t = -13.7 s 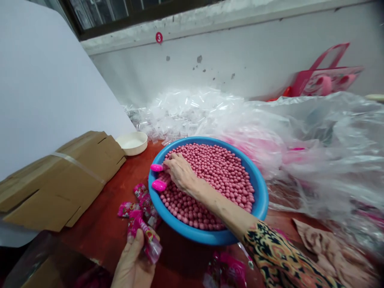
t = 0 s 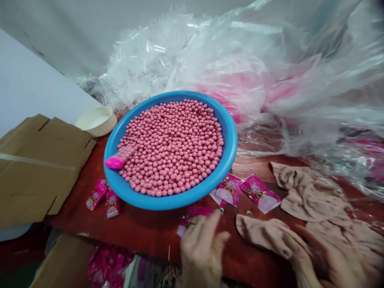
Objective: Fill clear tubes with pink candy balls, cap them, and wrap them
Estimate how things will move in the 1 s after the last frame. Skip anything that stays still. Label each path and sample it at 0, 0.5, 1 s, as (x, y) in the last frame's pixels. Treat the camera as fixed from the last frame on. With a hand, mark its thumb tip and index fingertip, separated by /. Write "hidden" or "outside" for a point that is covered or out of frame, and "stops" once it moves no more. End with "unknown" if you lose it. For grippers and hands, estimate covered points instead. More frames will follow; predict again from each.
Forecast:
beige cloth: (277, 238) (292, 253) (292, 253)
left hand: (238, 233)/(235, 218) (185, 226)/(189, 221) (205, 227)/(211, 227)
right hand: (297, 245)/(287, 237) (213, 229)/(207, 226) (221, 251)/(212, 235)

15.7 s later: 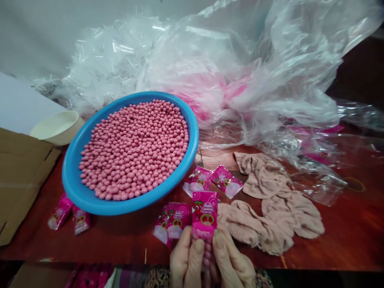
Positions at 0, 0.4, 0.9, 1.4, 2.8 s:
pink printed wrapper: (205, 215) (213, 212) (212, 210) (217, 217) (187, 222)
clear candy tube with pink cap: (206, 251) (209, 246) (205, 237) (205, 236) (206, 263)
left hand: (204, 234)/(209, 238) (211, 231)/(215, 241) (206, 226)/(211, 228) (212, 230)/(215, 232) (205, 245)/(206, 239)
right hand: (212, 235)/(204, 228) (209, 217)/(205, 227) (207, 225)/(203, 217) (219, 211)/(212, 217) unknown

